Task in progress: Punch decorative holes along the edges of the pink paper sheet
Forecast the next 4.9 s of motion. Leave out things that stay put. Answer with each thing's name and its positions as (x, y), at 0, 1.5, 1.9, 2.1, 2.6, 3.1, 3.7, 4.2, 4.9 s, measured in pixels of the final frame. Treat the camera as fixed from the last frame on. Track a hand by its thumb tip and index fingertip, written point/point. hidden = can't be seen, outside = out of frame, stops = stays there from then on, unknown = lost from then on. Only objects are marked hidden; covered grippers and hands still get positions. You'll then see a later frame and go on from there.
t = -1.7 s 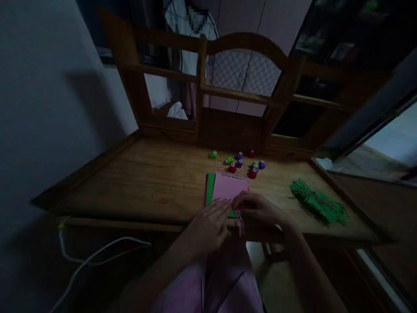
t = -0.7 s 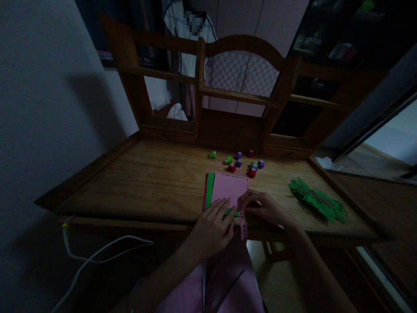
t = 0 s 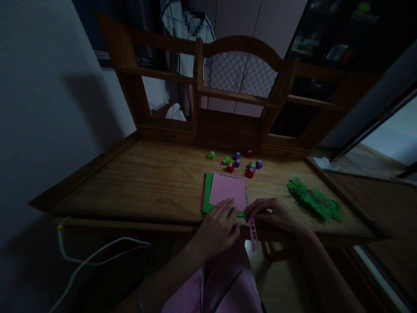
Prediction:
pink paper sheet: (228, 191) (229, 189) (238, 191) (235, 190) (221, 188) stops
punched pink paper strip: (253, 232) (310, 195) stops
left hand: (239, 225)/(240, 210) (230, 210)/(235, 209) (223, 208)/(236, 199) (220, 204)/(232, 196) (219, 204)/(219, 203) (216, 200)/(215, 202) (217, 201)/(214, 202) (220, 201)/(215, 201) (220, 203)/(222, 197)
right hand: (255, 218)/(251, 219) (318, 203)/(318, 199) (261, 205)/(258, 190) (257, 202)/(251, 191) (234, 205)/(229, 202) (237, 204)/(233, 199) (234, 203)/(234, 203) stops

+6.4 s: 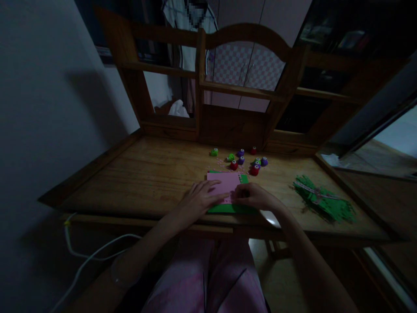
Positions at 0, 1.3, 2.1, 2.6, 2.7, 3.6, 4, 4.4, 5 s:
left hand: (216, 202)/(226, 196) (194, 215)/(212, 204) (219, 222)/(225, 203) (216, 221)/(225, 203) (216, 221)/(226, 203) (237, 199)/(231, 198) stops
right hand: (235, 201)/(237, 201) (235, 202)/(237, 201) (231, 218)/(224, 201) (245, 213)/(234, 202) (246, 213)/(235, 202) (247, 203)/(246, 198) (244, 202)/(244, 201) (249, 201)/(246, 200) (245, 202)/(245, 200)

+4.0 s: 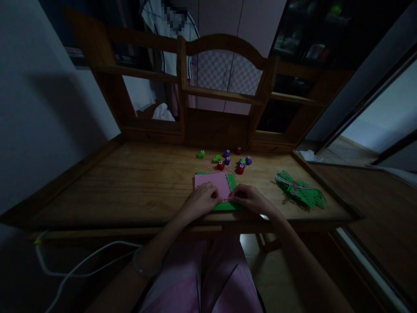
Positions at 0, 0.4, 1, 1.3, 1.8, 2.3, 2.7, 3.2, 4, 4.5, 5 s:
left hand: (223, 200)/(218, 198) (222, 199)/(218, 198) (222, 199)/(218, 198) (221, 199)/(218, 198) (219, 204)/(227, 202) (221, 208)/(229, 203) (203, 209)/(218, 205) (179, 214)/(204, 206) (174, 216)/(200, 206) (172, 218)/(198, 207) (212, 223)/(224, 207)
right hand: (231, 199)/(231, 198) (235, 198)/(233, 198) (232, 199)/(232, 198) (233, 199)/(232, 200) (233, 199)/(231, 200) (231, 199)/(232, 201) (232, 199)/(231, 200) (231, 199)/(231, 200) (225, 220)/(212, 202) (243, 215)/(230, 201) (243, 216)/(231, 202)

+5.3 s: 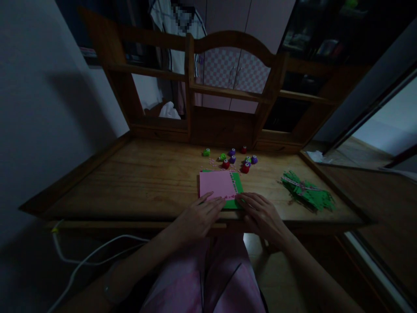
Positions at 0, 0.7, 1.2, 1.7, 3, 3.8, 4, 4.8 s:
pink paper sheet: (218, 185) (217, 186) (217, 186) (217, 185) (217, 185) (217, 186) (217, 186) (226, 189)
left hand: (218, 219)/(229, 204) (193, 225)/(206, 207) (193, 225)/(207, 205) (192, 225)/(205, 206) (215, 216)/(226, 209) (205, 194)/(206, 191) (209, 200)/(204, 196) (214, 199)/(209, 197)
right hand: (248, 214)/(236, 201) (239, 215)/(228, 199) (239, 217)/(228, 201) (249, 216)/(237, 201) (237, 220)/(228, 204) (237, 223)/(227, 209) (237, 222)/(227, 208) (223, 230)/(212, 214)

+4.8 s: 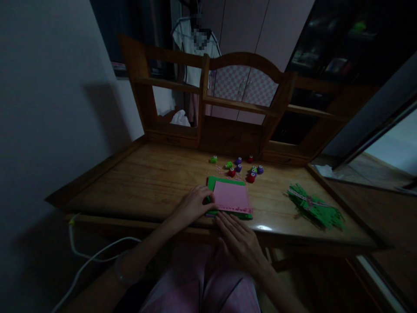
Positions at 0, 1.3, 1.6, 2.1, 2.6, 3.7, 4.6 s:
punched pink paper strip: hidden hidden hidden (221, 210) (216, 212) (222, 212) (232, 212)
left hand: (219, 207)/(214, 204) (214, 203)/(215, 197) (213, 204)/(214, 197) (214, 206)/(213, 197) (215, 208)/(214, 197) (214, 215)/(224, 205) (224, 225)/(233, 213)
right hand: (227, 239)/(218, 221) (213, 208)/(212, 207) (213, 208)/(212, 209) (223, 219)/(219, 211) (220, 211)/(218, 209) (229, 211)/(227, 211) (235, 212)/(234, 211)

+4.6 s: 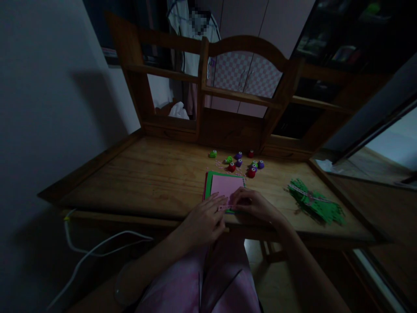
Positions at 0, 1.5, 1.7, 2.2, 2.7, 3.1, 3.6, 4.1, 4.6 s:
punched pink paper strip: (231, 208) (249, 229) (253, 229) (293, 204) (317, 199) stops
left hand: (223, 221)/(232, 208) (240, 224)/(242, 205) (239, 224)/(242, 205) (239, 225)/(243, 206) (245, 225)/(245, 210) (226, 205)/(233, 198) (217, 192)/(216, 193) (225, 206)/(224, 199) (225, 201)/(223, 203)
right hand: (235, 208)/(233, 207) (255, 216)/(253, 216) (260, 217)/(258, 218) (300, 201)/(296, 199) (324, 202)/(325, 202) (331, 198)/(334, 194) (246, 202)/(242, 195) (236, 202)/(233, 202) (241, 203)/(239, 204)

